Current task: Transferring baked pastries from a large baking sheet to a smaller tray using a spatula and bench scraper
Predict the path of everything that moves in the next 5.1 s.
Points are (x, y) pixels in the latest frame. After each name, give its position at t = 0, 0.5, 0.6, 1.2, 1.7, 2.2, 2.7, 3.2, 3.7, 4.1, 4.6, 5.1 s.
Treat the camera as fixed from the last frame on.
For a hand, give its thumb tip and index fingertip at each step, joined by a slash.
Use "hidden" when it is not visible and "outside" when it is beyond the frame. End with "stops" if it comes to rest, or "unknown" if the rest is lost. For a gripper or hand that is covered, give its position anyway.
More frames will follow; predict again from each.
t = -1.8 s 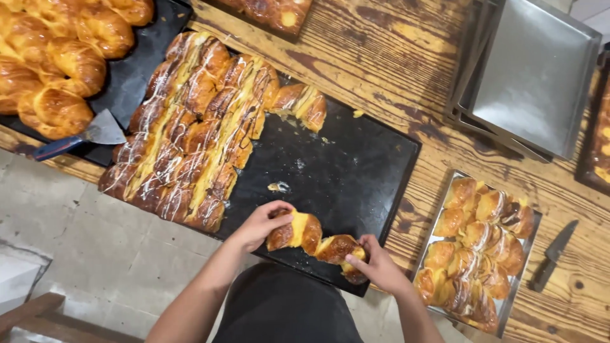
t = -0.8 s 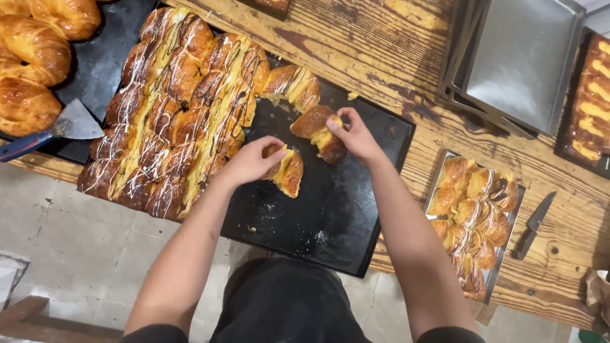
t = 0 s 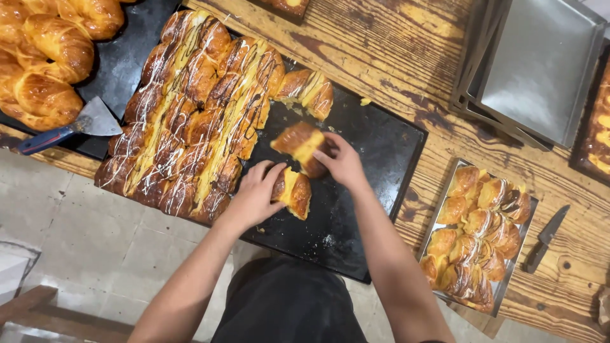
custard-filled golden pastry: (292, 191) (282, 181) (280, 175) (278, 161) stops
custard-filled dark brown pastry: (302, 148) (290, 129) stops
left hand: (284, 207)/(284, 166) (261, 194)/(259, 169) (259, 186)/(257, 160) (264, 178)/(259, 146) (233, 224)/(226, 204) (250, 222)/(247, 203) (295, 227)/(299, 211) (336, 250)/(339, 236) (356, 299)/(356, 285) (270, 308)/(266, 301) (232, 318)/(229, 311) outside
right hand: (313, 154)/(323, 134) (289, 205)/(313, 176) (286, 204)/(312, 173) (334, 159)/(350, 146) (362, 106)/(363, 97) (419, 110)/(403, 113) (425, 197)/(426, 194) (389, 278)/(385, 265) (401, 294)/(395, 278) (381, 324)/(370, 310) (346, 333)/(341, 318) (314, 327)/(317, 314)

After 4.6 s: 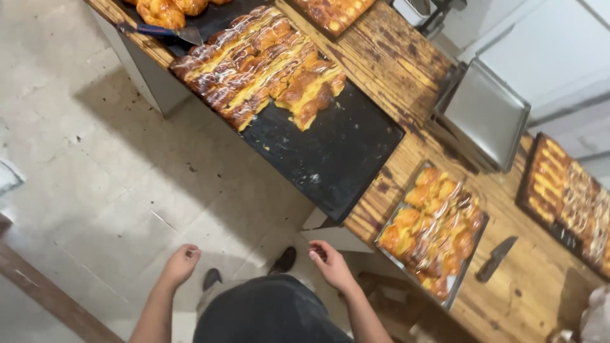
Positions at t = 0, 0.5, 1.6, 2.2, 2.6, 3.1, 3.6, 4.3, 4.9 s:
left hand: (200, 252)/(197, 249) (117, 310)/(117, 318) (96, 226)/(96, 232) (31, 123)/(32, 129) (62, 120)/(65, 132) (64, 90)/(64, 99) (85, 120)/(81, 127) (123, 105)/(127, 112) (99, 176)/(96, 181)
right hand: (311, 252)/(309, 246) (275, 279)/(280, 274) (191, 41)/outside (236, 0)/outside (180, 44)/(197, 40) (191, 88)/(205, 84) (189, 96)/(203, 93) (239, 144)/(254, 144) (325, 106)/(328, 117)

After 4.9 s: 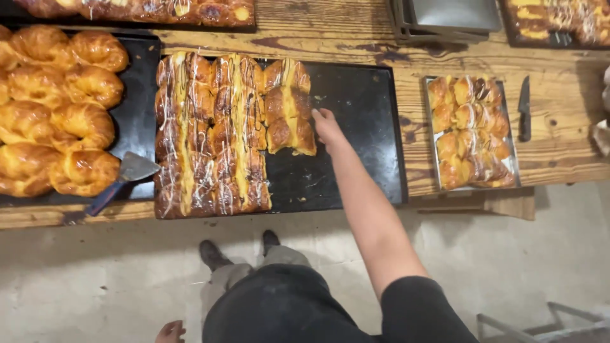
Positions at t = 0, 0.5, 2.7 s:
left hand: (183, 317)/(183, 320) (198, 329)/(199, 335) (313, 250)/(309, 250)
right hand: (315, 110)/(319, 112) (329, 139)/(336, 130) (474, 259)/(476, 254)

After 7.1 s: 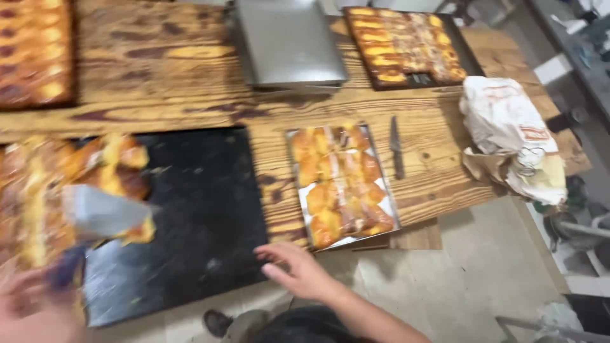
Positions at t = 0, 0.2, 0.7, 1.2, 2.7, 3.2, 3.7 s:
blue-handled metal spatula: (86, 233) (311, 190) (445, 97) (430, 76) (413, 98) (427, 127) (428, 126)
left hand: (103, 258)/(95, 258) (278, 208)/(281, 208) (395, 173)/(384, 165) (354, 189)/(349, 182) (406, 94)/(404, 91) unknown
right hand: (265, 266)/(257, 249) (319, 210)/(305, 201) (452, 98)/(441, 107) (437, 78)/(435, 85) (412, 106)/(411, 108) (428, 137)/(431, 133) (427, 138)/(433, 132)

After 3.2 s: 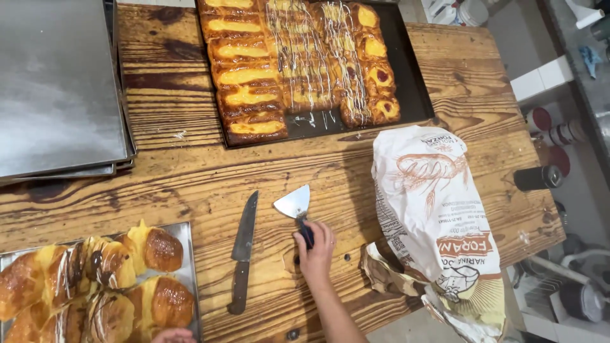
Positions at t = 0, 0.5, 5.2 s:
black lidded travel mug: (538, 178) (538, 178) outside
right hand: (296, 235)/(305, 224) (290, 239)/(304, 227) outside

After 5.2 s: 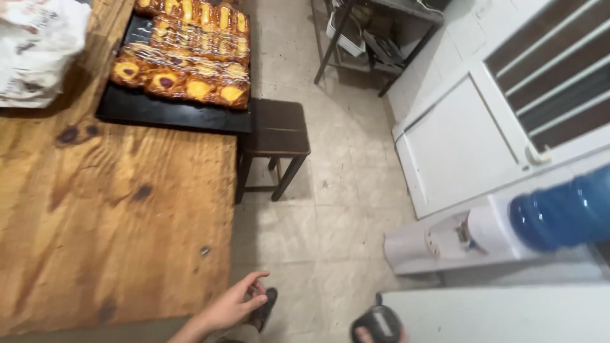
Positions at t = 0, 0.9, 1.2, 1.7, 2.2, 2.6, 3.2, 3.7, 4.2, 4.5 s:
black lidded travel mug: (376, 326) (426, 125) (382, 81) (334, 17) outside outside outside outside outside outside
left hand: (265, 297)/(269, 276) (354, 144)/(348, 146) (352, 85)/(349, 84) (313, 30)/(324, 28) (277, 62)/(276, 58) (251, 55)/(250, 53) (243, 45)/(239, 38) (245, 52)/(239, 43) (251, 63)/(242, 55) (259, 74)/(255, 76)
right hand: (359, 328)/(395, 319) (418, 130)/(432, 115) (385, 87)/(383, 71) (339, 25)/(326, 9) outside outside outside outside outside (252, 1)/outside

